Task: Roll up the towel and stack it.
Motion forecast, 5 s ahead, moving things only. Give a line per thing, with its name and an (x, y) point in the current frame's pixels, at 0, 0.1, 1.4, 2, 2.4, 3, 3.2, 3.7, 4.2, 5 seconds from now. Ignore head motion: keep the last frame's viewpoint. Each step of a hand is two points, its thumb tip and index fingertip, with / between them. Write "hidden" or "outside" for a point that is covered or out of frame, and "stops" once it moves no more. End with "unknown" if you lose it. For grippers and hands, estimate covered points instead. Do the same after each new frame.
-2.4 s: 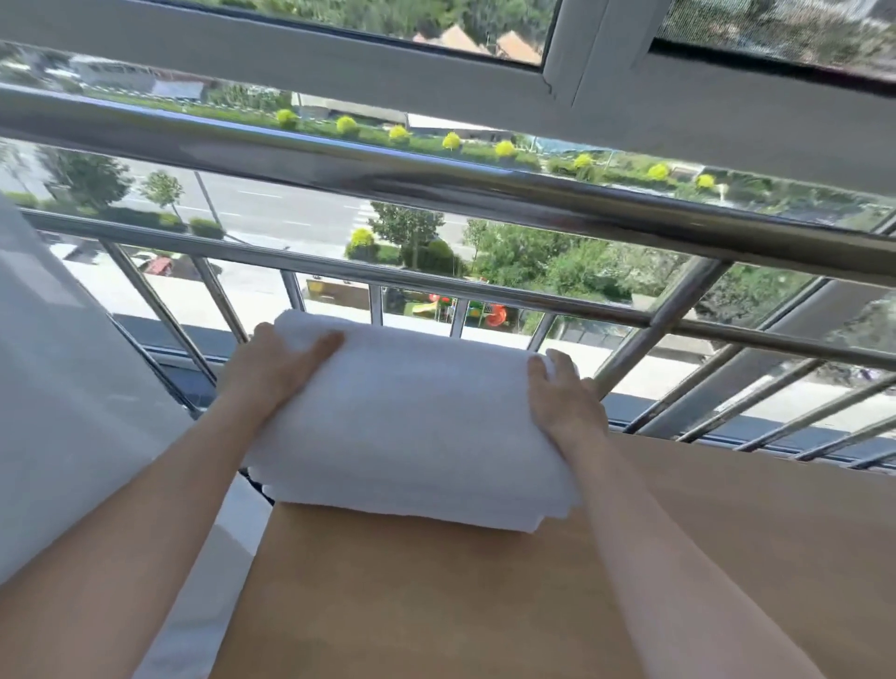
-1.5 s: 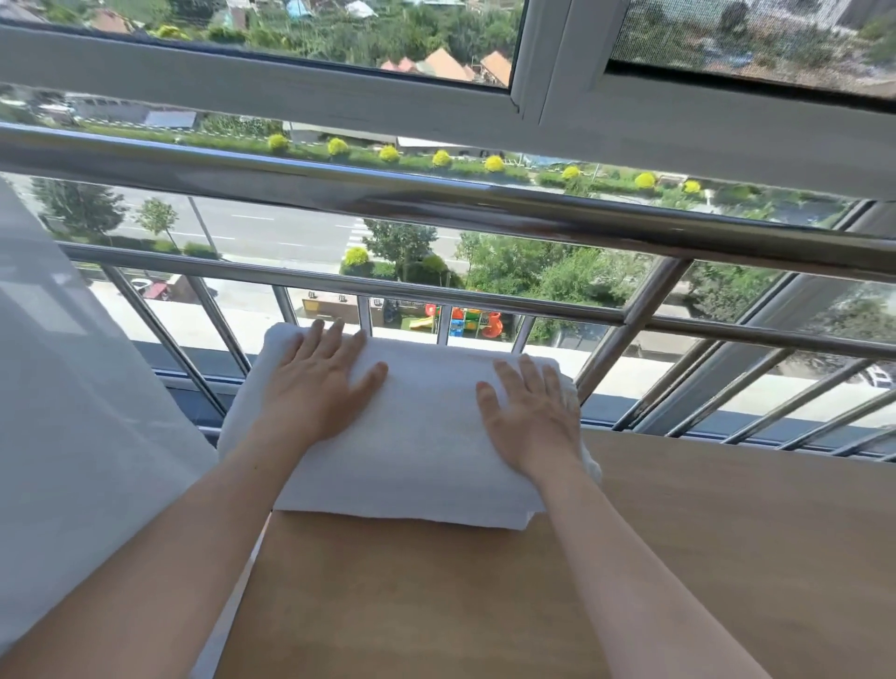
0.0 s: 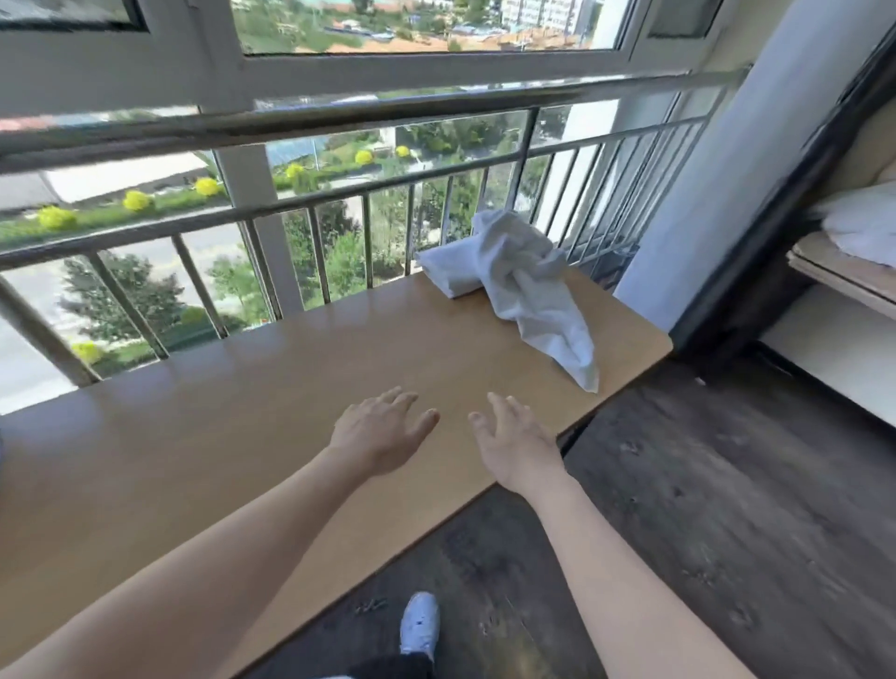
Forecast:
white hand towel with embossed lettering: (529, 287) (529, 287) (556, 266) (507, 300) (420, 376) (348, 374) (326, 377) (275, 401) (282, 411) (300, 383)
left hand: (434, 412)/(414, 392) (456, 393)/(434, 378) (514, 318)/(500, 299) (458, 349)/(457, 359) (338, 418)/(341, 407) (257, 406)/(263, 399) (254, 387)/(257, 380) (189, 446)/(170, 436) (172, 480)/(134, 445) (243, 466)/(184, 441)
right hand: (475, 411)/(492, 390) (494, 396)/(507, 379) (546, 309)/(545, 294) (485, 374)/(478, 334) (387, 443)/(387, 427) (290, 473)/(295, 454) (260, 451)/(268, 424) (232, 424)/(258, 401) (280, 413)/(297, 394) (251, 453)/(263, 414)

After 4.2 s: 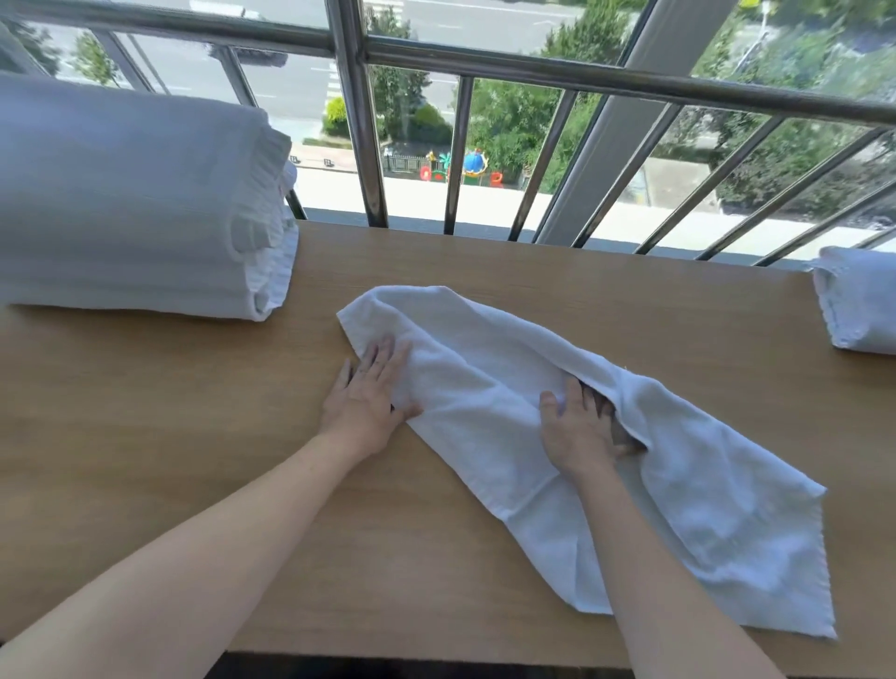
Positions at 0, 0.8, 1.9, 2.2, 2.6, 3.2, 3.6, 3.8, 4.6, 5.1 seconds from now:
white hand towel with embossed lettering: (595, 455) (638, 450) (597, 451) (590, 450) (584, 440) (575, 431) (577, 429) (583, 434) (587, 444) (590, 449)
left hand: (417, 399)/(400, 337) (491, 440)/(444, 364) (390, 531)/(391, 414) (432, 449)/(431, 371) (422, 346)/(425, 303) (410, 301)/(414, 273) (441, 347)/(437, 301) (439, 348)/(438, 310) (641, 493)/(633, 442) (726, 493)/(705, 440)
right hand: (549, 392)/(571, 371) (503, 429)/(532, 384) (477, 439)/(509, 390) (437, 443)/(464, 389) (415, 449)/(444, 395) (418, 450)/(445, 396) (420, 448)/(442, 395) (426, 444)/(444, 395) (691, 490)/(700, 462) (775, 460)/(797, 432)

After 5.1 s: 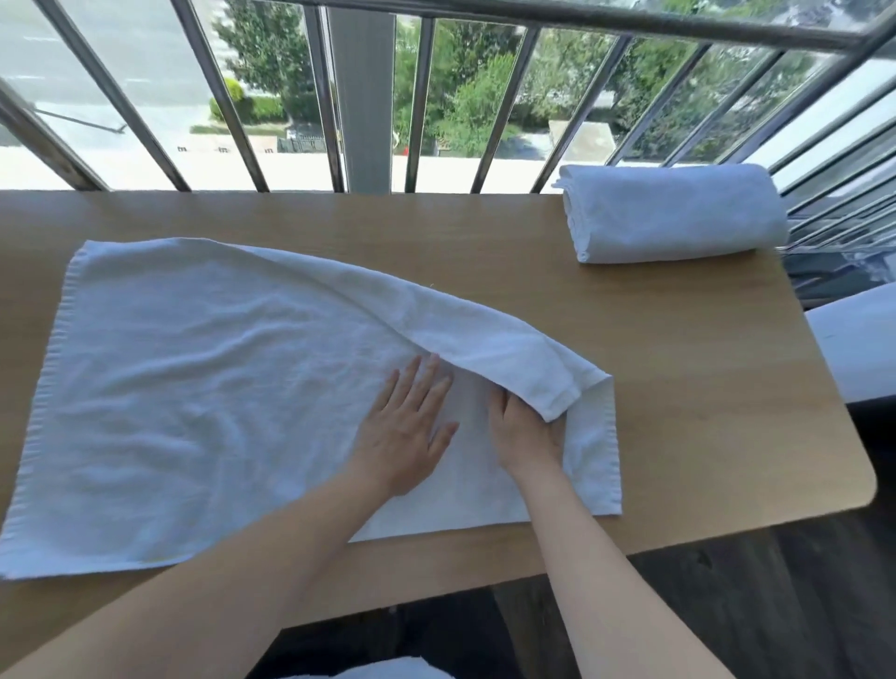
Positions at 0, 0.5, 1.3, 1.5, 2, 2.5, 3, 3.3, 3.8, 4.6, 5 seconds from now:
white hand towel with embossed lettering: (322, 399) (356, 386) (371, 377) (363, 382) (371, 386) (375, 384) (384, 375) (386, 378) (377, 385) (381, 400) (385, 400)
left hand: (451, 417)/(443, 369) (510, 361)/(489, 318) (506, 371)/(490, 328) (504, 377)/(489, 333) (507, 370)/(493, 329) (476, 354)/(456, 308) (478, 351)/(456, 307) (478, 351)/(456, 306) (476, 350)/(461, 312) (352, 443)/(346, 400) (254, 433)/(240, 381)
right hand: (502, 376)/(526, 347) (543, 312)/(545, 314) (526, 284)/(530, 248) (517, 294)/(525, 257) (538, 343)/(547, 306) (504, 308)/(504, 269) (511, 306)/(517, 268) (517, 331)/(530, 295) (536, 419)/(553, 378) (376, 419)/(388, 374) (362, 428)/(381, 377)

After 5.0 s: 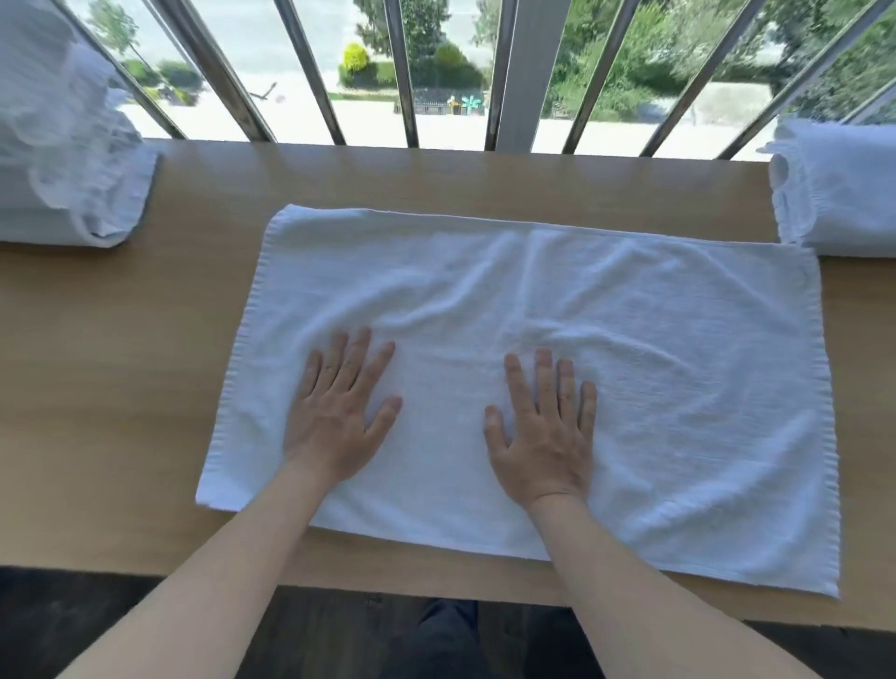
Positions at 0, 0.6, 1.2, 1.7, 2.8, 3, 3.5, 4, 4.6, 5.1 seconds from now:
white hand towel with embossed lettering: (525, 385) (521, 380) (520, 375) (503, 376) (544, 383) (566, 376) (604, 377) (603, 380) (496, 394) (367, 374)
left hand: (391, 397)/(381, 342) (408, 291)/(399, 243) (392, 423)/(377, 370) (392, 417)/(376, 364) (754, 333)/(735, 274) (796, 310)/(774, 260) (820, 248)/(785, 271) (822, 248)/(806, 272) (564, 240)/(569, 240) (282, 169)/(287, 168)
right hand: (496, 410)/(521, 359) (500, 410)/(522, 357) (500, 408)/(522, 355) (501, 406)/(518, 357) (765, 423)/(773, 387) (804, 425)/(811, 394) (835, 427)/(839, 437) (815, 414)/(809, 423) (605, 379)/(609, 394) (258, 349)/(279, 360)

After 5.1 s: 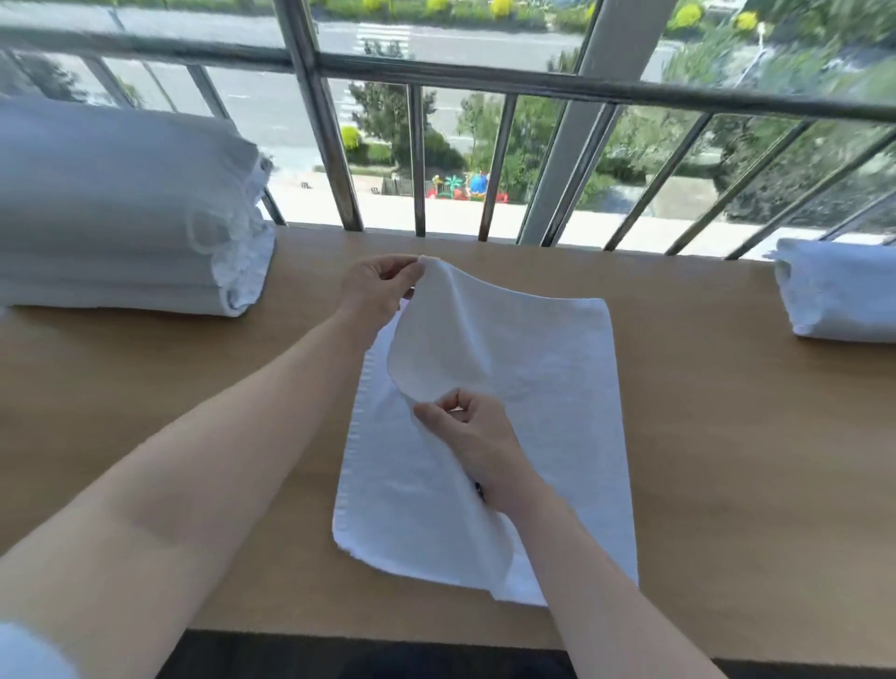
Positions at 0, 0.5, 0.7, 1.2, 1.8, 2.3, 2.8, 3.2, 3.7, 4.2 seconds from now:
white hand towel with embossed lettering: (497, 434) (469, 426) (465, 422) (462, 420) (456, 412) (448, 457) (452, 437) (481, 421) (490, 412) (486, 414)
left hand: (421, 264)/(424, 264) (385, 273)/(392, 277) (377, 276)/(382, 281) (370, 351)/(354, 335) (361, 416)/(341, 400) (387, 373)/(387, 362) (378, 351)/(374, 321) (434, 320)/(429, 290) (413, 306)/(400, 294) (401, 309)/(392, 301)
right hand: (414, 411)/(428, 421) (341, 422)/(358, 428) (331, 435)/(340, 443) (356, 437)/(341, 437) (435, 429)/(413, 400) (441, 441)/(438, 423) (479, 346)/(473, 323) (553, 327)/(559, 309) (558, 318)/(560, 314) (583, 322)/(589, 317)

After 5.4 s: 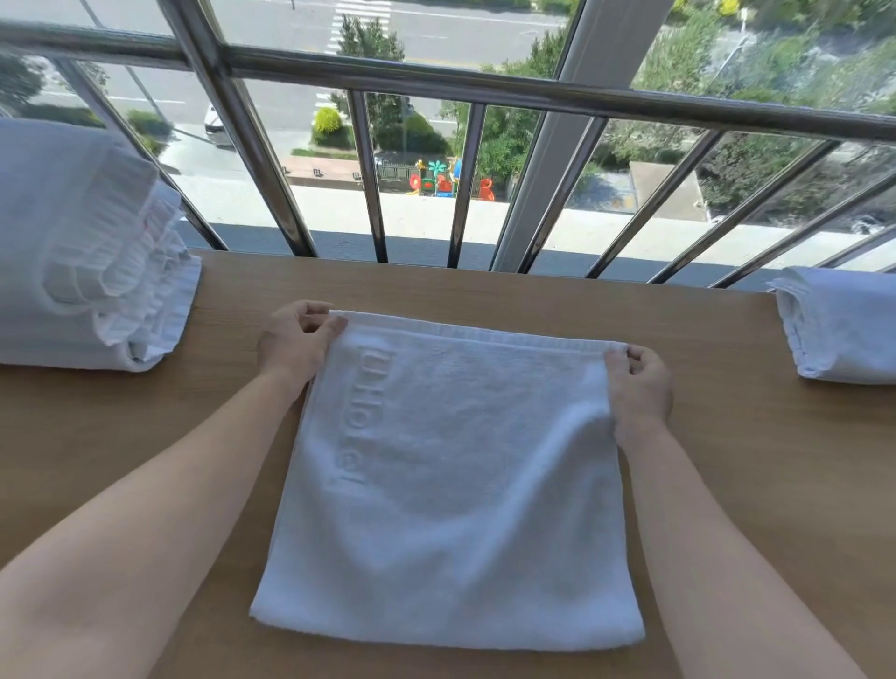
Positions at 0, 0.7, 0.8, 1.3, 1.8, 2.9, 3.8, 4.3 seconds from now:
white hand towel with embossed lettering: (459, 476) (456, 482) (454, 481) (460, 496) (456, 510) (459, 484) stops
left hand: (346, 316)/(333, 315) (310, 467)/(296, 474) (302, 508)/(291, 512) (275, 597)/(266, 586) (279, 617)/(258, 605) (490, 498)/(479, 447) (473, 486)/(473, 439) (371, 370)/(381, 332)
right hand: (613, 348)/(616, 352) (612, 517)/(612, 540) (618, 557)/(619, 585) (640, 623)/(640, 630) (633, 629)/(642, 627) (516, 450)/(519, 402) (515, 526)/(535, 480) (410, 509)/(445, 458)

